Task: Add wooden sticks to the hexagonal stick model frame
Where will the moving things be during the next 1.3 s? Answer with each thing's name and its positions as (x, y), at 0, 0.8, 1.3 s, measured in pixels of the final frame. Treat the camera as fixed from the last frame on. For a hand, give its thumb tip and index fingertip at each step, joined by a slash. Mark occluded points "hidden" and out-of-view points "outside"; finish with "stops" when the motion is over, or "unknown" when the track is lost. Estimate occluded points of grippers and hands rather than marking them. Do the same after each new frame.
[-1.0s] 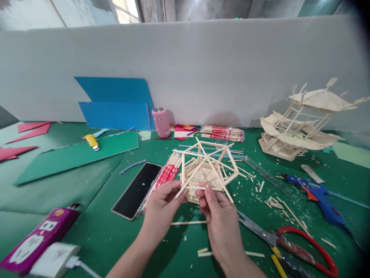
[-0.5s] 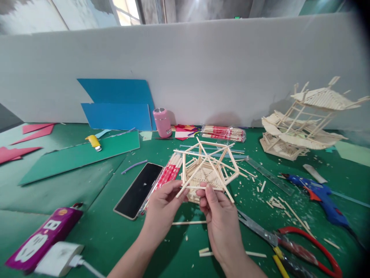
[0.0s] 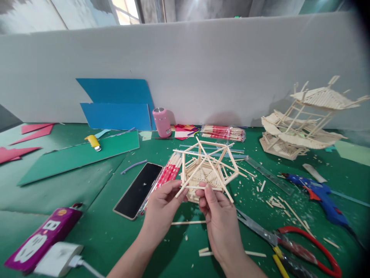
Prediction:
left hand: (188, 190)/(190, 187) (189, 192)/(189, 186) (171, 206)/(166, 187)
right hand: (207, 187)/(200, 186) (206, 188)/(198, 188) (206, 194)/(196, 195)

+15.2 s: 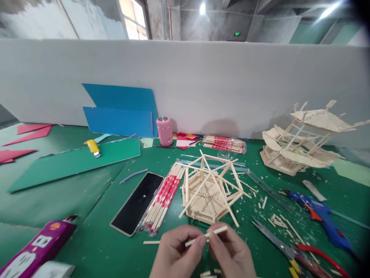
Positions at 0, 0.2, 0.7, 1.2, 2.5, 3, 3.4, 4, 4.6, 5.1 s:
short wooden stick: (206, 236) (208, 228) (209, 217) (208, 214) (212, 208) stops
left hand: (204, 237)/(207, 252) (202, 230)/(205, 241) (199, 227)/(199, 228) (194, 220)/(186, 202) (199, 212)/(199, 203) (200, 212)/(200, 203) (198, 211)/(200, 203) (195, 212)/(199, 203) (197, 210)/(202, 206) (196, 210)/(200, 203)

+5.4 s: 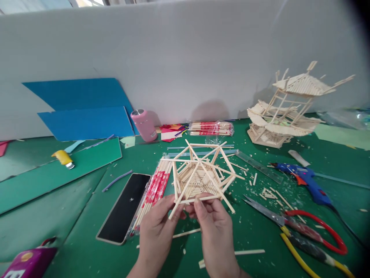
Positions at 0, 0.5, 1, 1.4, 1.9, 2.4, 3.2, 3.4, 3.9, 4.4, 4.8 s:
left hand: (182, 206)/(186, 200) (183, 205)/(189, 200) (184, 206)/(192, 203) (184, 206)/(191, 201) (172, 218)/(164, 199) (214, 212)/(217, 197) (220, 207)/(222, 199) (219, 206)/(222, 198) (220, 204)/(221, 197) (195, 226)/(200, 214) (175, 216)/(173, 202)
right hand: (196, 200)/(193, 202) (196, 201)/(193, 199) (192, 203)/(191, 199) (192, 202)/(190, 200) (197, 213)/(196, 206) (227, 211)/(226, 195) (219, 203)/(219, 214) (219, 202)/(219, 213) (219, 202)/(218, 211) (224, 212)/(224, 202) (206, 215)/(198, 204)

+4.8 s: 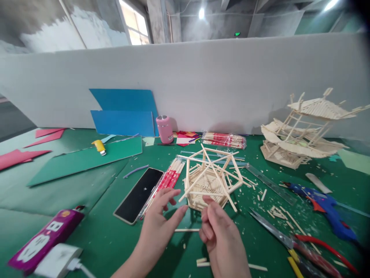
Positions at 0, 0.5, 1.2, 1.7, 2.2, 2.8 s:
short wooden stick: (207, 194) (205, 194) (206, 193) (207, 193) (207, 193) (218, 217)
left hand: (183, 205)/(182, 193) (189, 196)/(190, 190) (190, 195)/(193, 194) (190, 195)/(193, 193) (190, 195)/(194, 195) (195, 219)/(194, 215)
right hand: (210, 206)/(204, 199) (208, 187)/(199, 187) (207, 186)/(198, 189) (208, 185)/(198, 189) (208, 185)/(198, 189) (219, 213)/(206, 211)

